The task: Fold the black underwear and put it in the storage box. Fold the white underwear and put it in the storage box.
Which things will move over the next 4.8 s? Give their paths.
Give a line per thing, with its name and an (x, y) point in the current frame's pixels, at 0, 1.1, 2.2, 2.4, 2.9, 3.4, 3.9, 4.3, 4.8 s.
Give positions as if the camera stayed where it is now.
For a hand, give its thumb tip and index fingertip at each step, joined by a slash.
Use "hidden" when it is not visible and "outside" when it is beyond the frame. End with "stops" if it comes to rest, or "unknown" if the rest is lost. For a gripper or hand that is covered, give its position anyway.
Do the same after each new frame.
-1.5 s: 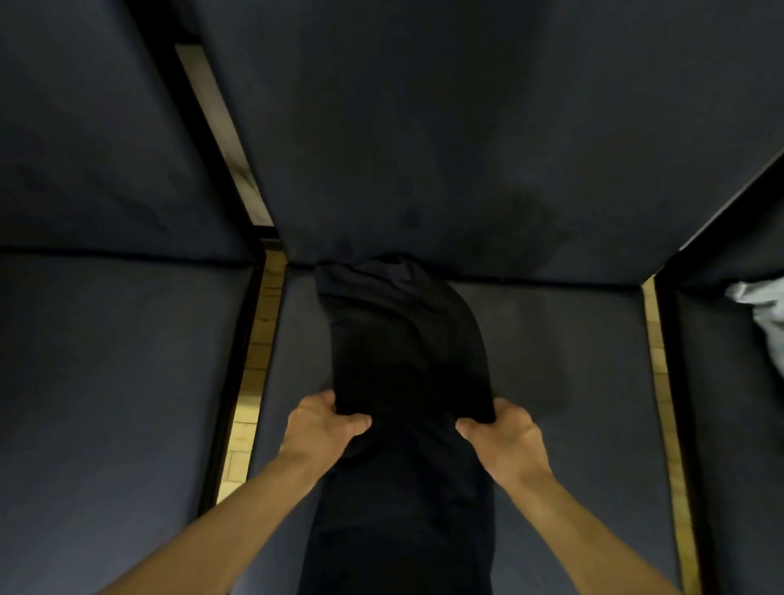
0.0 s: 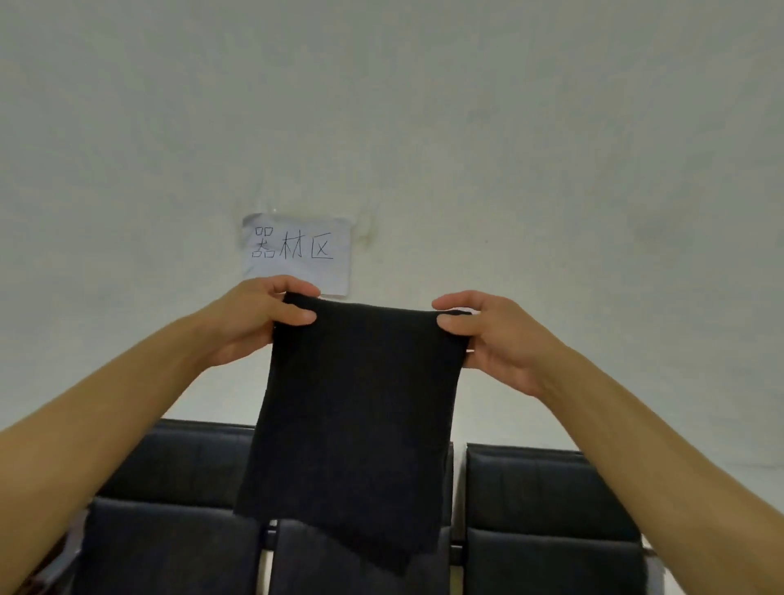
black underwear: (355, 417) (453, 339) (567, 407) (739, 503) hidden hidden hidden hidden hidden
left hand: (312, 321)/(322, 299) (403, 265)/(405, 247) (525, 332)/(528, 322) (661, 419)/(670, 412) outside unknown
right hand: (435, 322)/(426, 309) (531, 281)/(527, 265) (672, 372)/(671, 368) outside unknown

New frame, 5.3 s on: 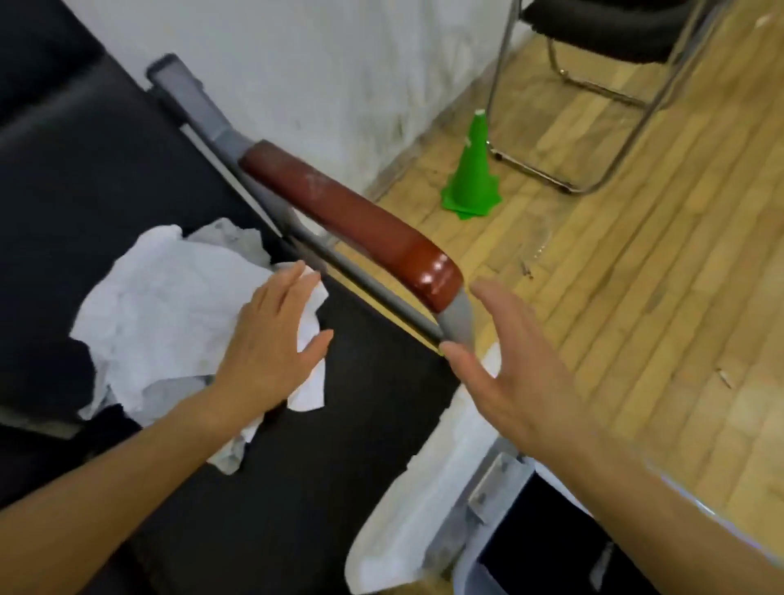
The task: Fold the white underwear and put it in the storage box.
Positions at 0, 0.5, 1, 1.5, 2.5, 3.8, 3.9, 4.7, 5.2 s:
white undershirt: (178, 307) (188, 297) outside hidden hidden hidden hidden hidden hidden
left hand: (324, 327)/(308, 274) (146, 325)/(163, 321) unknown
right hand: (432, 341)/(450, 284) (186, 339)/(195, 321) unknown

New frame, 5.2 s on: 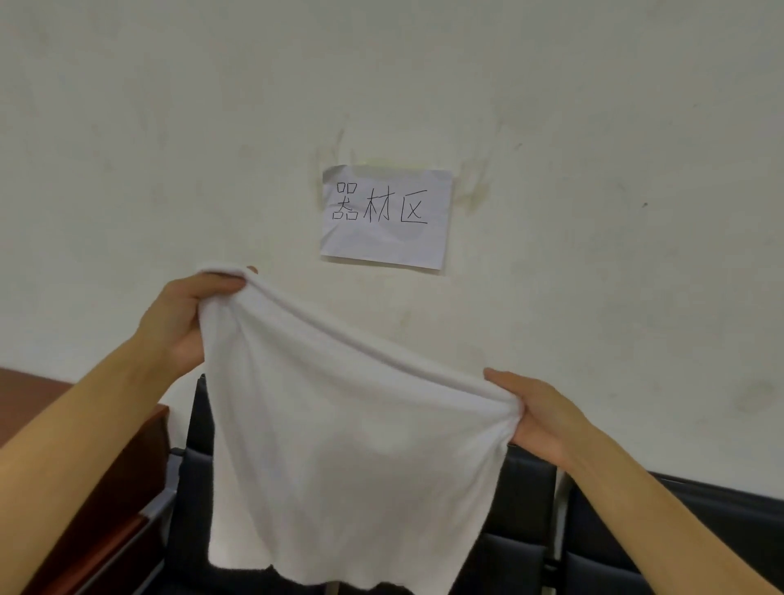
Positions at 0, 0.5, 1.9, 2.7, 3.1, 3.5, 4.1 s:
white undershirt: (353, 448) (390, 468) (496, 573) (462, 516) (465, 498) (467, 484) (415, 522)
left hand: (246, 283)/(256, 273) (268, 333)/(284, 334) (341, 445)/(342, 409) (299, 433)/(312, 413) (337, 382)/(331, 387) (344, 362)/(346, 357) (302, 412)/(308, 411)
right hand: (481, 382)/(481, 388) (561, 393)/(553, 376) (665, 474)/(655, 478) (611, 417)/(609, 424) (628, 412)/(622, 420) (648, 411)/(644, 399) (626, 456)/(598, 442)

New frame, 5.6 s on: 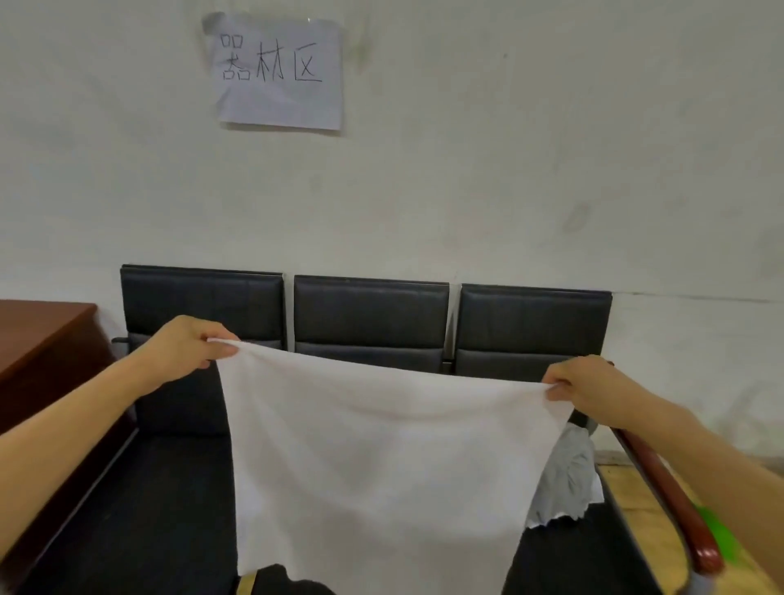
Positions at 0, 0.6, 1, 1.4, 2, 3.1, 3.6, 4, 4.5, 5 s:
white undershirt: (386, 478) (350, 366) (358, 430) (353, 557) (356, 515) (349, 508) (348, 506) (346, 508) (368, 443) (376, 395)
left hand: (234, 349)/(242, 349) (268, 321)/(272, 321) (279, 452)/(287, 449) (268, 588)/(275, 587) (292, 480)/(294, 483) (331, 491)/(322, 473) (326, 500)/(328, 501) (336, 496)/(339, 494) (344, 422)/(343, 418) (348, 385)/(353, 383)
right hand: (546, 389)/(540, 391) (466, 342)/(461, 344) (447, 493)/(433, 475) outside/(417, 589) (421, 485)/(423, 489) (371, 512)/(392, 505) (360, 502)/(362, 500) (358, 500)/(358, 500) (398, 420)/(405, 412) (404, 385)/(399, 383)

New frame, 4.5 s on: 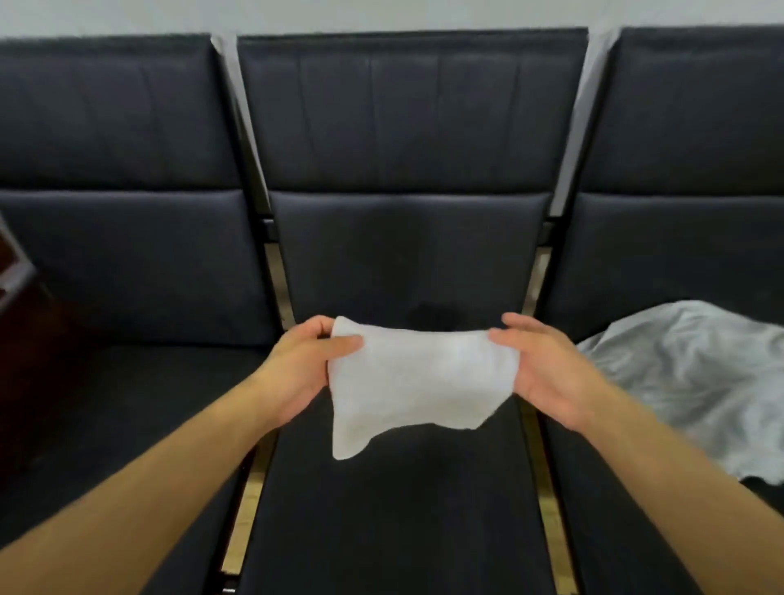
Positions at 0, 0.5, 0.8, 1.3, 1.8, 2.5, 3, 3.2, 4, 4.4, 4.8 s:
white undershirt: (419, 378) (431, 275) (409, 392) (404, 440) (400, 443) (399, 450) (397, 438) (397, 439) (396, 427) (397, 427) (395, 433)
left hand: (362, 336)/(360, 325) (369, 255)/(380, 251) (365, 417)/(363, 403) (363, 460)/(348, 465) (367, 456)/(356, 457) (368, 414)/(361, 428) (356, 406)/(354, 395) (352, 406)/(356, 400) (355, 414)/(359, 403) (364, 411)/(365, 402) (358, 417)/(360, 403)
right hand: (487, 330)/(496, 309) (493, 251)/(480, 248) (448, 414)/(466, 401) (429, 467)/(442, 471) (434, 467)/(448, 463) (442, 424)/(463, 416) (447, 405)/(450, 404) (451, 404)/(450, 396) (444, 415)/(441, 406) (420, 417)/(422, 402) (434, 449)/(421, 416)

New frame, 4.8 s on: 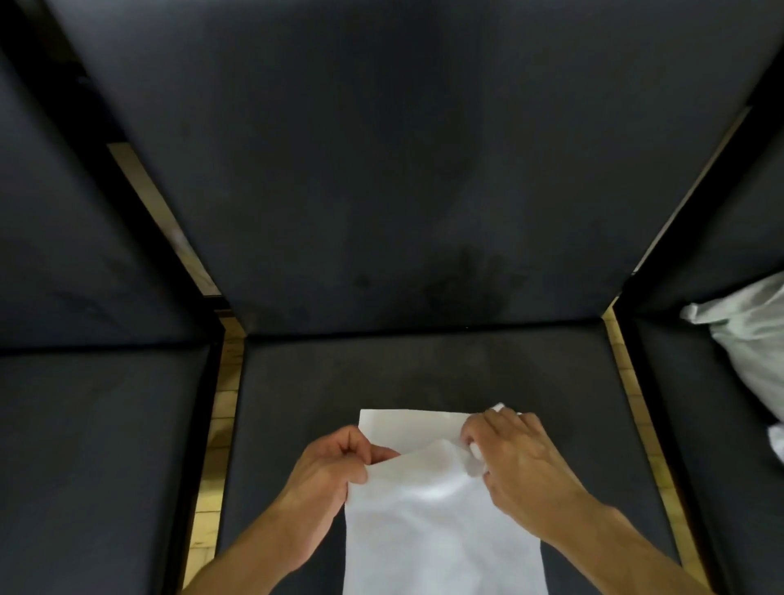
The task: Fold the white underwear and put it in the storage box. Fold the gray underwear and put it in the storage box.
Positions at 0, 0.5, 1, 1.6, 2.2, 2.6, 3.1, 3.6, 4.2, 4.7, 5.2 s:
white undershirt: (435, 513) (444, 509) (445, 500) (445, 509) (453, 552) (483, 594) outside hidden outside outside outside
left hand: (363, 487)/(367, 480) (356, 466)/(356, 458) (363, 407)/(366, 411) (459, 585)/(437, 497) (384, 507)/(359, 492) (417, 539)/(412, 512) outside unknown
right hand: (500, 517)/(473, 463) (497, 466)/(512, 448) (501, 394)/(514, 401) (449, 471)/(436, 443) (432, 453)/(432, 379) (501, 498)/(523, 484) unknown

